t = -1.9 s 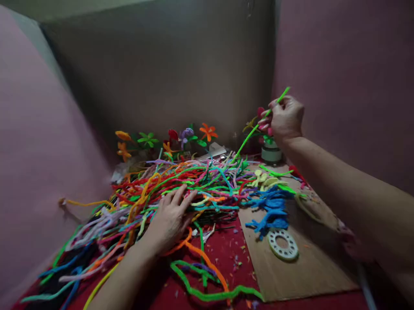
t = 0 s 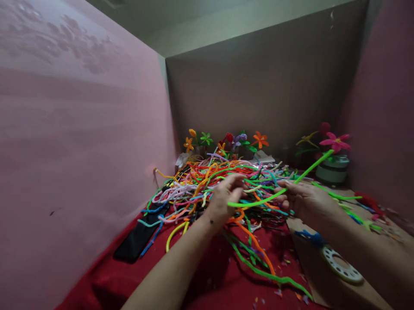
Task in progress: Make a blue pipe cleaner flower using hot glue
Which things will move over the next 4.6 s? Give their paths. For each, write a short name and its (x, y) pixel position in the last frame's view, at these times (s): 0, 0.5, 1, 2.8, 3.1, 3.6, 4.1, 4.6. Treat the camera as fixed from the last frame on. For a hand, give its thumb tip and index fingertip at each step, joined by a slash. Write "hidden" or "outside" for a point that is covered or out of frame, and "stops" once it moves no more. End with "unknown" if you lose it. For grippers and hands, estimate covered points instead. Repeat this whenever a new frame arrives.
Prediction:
smooth lime green pipe cleaner: (285, 190) (280, 206) (292, 224) (340, 210) (336, 191) (321, 212) (298, 194) (272, 190)
kinked lime green pipe cleaner: hidden hidden hidden (272, 149) (303, 181) (295, 188) (260, 162) (259, 172)
dark pink pipe cleaner: hidden hidden hidden (319, 186) (305, 207) (300, 214) (273, 204) (273, 190)
left hand: (242, 189)/(247, 180) (219, 180)/(220, 183) (209, 173)/(211, 175) (233, 187)/(235, 177) (255, 192)/(249, 165) (270, 197)/(275, 191) (236, 174)/(239, 165) (259, 182)/(259, 190)
right hand: (282, 185)/(279, 184) (281, 190)/(279, 191) (269, 189)/(266, 188) (359, 166)/(346, 176) (328, 162)/(318, 161) (311, 172)/(306, 171) (283, 168)/(283, 167) (260, 177)/(257, 175)

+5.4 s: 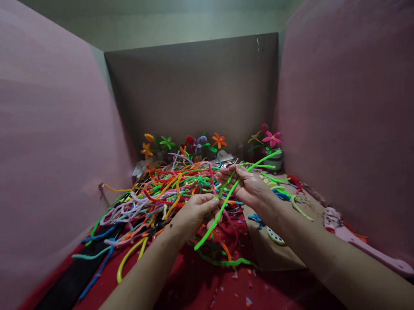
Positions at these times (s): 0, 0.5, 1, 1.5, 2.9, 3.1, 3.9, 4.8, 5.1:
smooth lime green pipe cleaner: (232, 190) (246, 191) (249, 197) (250, 198) (242, 196) (240, 195) (248, 190) stops
kinked lime green pipe cleaner: (228, 182) (238, 185) (240, 189) (239, 189) (209, 156) (207, 161) (201, 190) (245, 244) (233, 241)
left hand: (223, 200)/(221, 211) (224, 205)/(232, 211) (229, 208)/(230, 215) (220, 198)/(223, 201) (185, 180)/(183, 185) (187, 181)/(186, 184) (205, 193)/(207, 199) (222, 208)/(227, 206) (221, 214)/(231, 211)
right hand: (233, 165)/(234, 167) (245, 169)/(246, 171) (246, 177)/(245, 178) (247, 181)/(246, 181) unknown

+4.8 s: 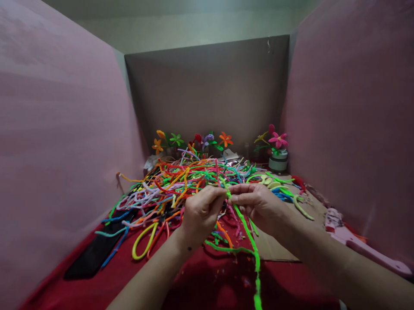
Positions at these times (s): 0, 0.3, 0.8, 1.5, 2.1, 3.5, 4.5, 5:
kinked lime green pipe cleaner: (246, 228) (235, 226) (240, 246) (250, 250) (237, 262) (224, 275) (236, 272) (226, 238)
left hand: (226, 198)/(231, 196) (225, 203)/(234, 201) (224, 210)/(235, 206) (224, 203)/(225, 205) (204, 186)/(200, 192) (192, 197)/(193, 208) (223, 220)/(221, 225) (209, 197)/(208, 203)
right hand: (230, 202)/(229, 192) (231, 199)/(232, 198) (231, 200)/(236, 200) (226, 208)/(232, 217) (228, 223)/(231, 230) (216, 234)/(221, 244) (221, 223)/(228, 237) (223, 232)/(217, 246)

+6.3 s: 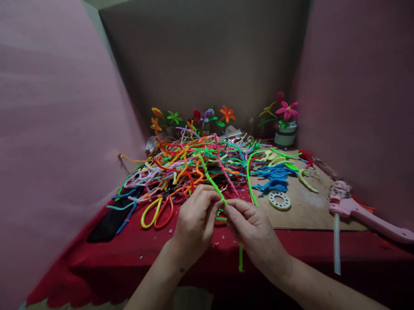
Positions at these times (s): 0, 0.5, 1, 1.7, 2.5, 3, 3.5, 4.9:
kinked lime green pipe cleaner: (224, 201) (223, 203) (225, 203) (234, 207) (223, 204) (225, 208) (221, 205) (220, 211)
left hand: (219, 203)/(225, 204) (219, 203)/(223, 202) (221, 204)/(224, 206) (212, 223)/(221, 211) (187, 184)/(196, 175) (188, 185)/(196, 175) (172, 190)/(179, 183) (165, 197)/(170, 197)
right hand: (224, 205)/(216, 209) (224, 208)/(222, 220) (224, 206)/(223, 220) (233, 189)/(231, 186) (249, 179)/(247, 178) (253, 182)/(249, 182) (252, 184)/(250, 183) (257, 177)/(258, 180)

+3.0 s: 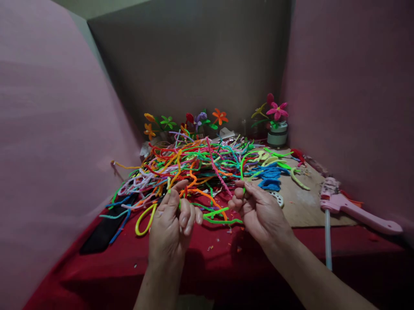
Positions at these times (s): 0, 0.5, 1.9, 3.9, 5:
left hand: (179, 190)/(187, 180) (164, 196)/(169, 189) (156, 204)/(160, 203) (189, 147)/(192, 146) (199, 157)/(201, 144)

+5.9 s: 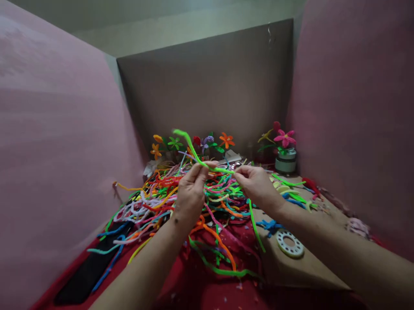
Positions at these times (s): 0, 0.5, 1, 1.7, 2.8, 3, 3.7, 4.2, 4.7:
wavy lime green pipe cleaner: (208, 167) (215, 202) (209, 210) (212, 202) (209, 226) (233, 208) (238, 205) (238, 208) (243, 209)
left hand: (209, 167)/(217, 165) (189, 174)/(189, 176) (178, 180)/(172, 187) (177, 180)/(169, 183) (191, 192)/(185, 183) (237, 218)/(241, 211) (237, 211)/(238, 215) (240, 215)/(241, 224) (243, 218)/(242, 230)
right hand: (233, 174)/(235, 182) (234, 211)/(238, 222) (233, 227)/(236, 235) (242, 207)/(246, 219) (240, 207)/(246, 223) (240, 207)/(246, 222) (247, 203)/(242, 199) (245, 202)/(242, 202) (250, 193)/(251, 198)

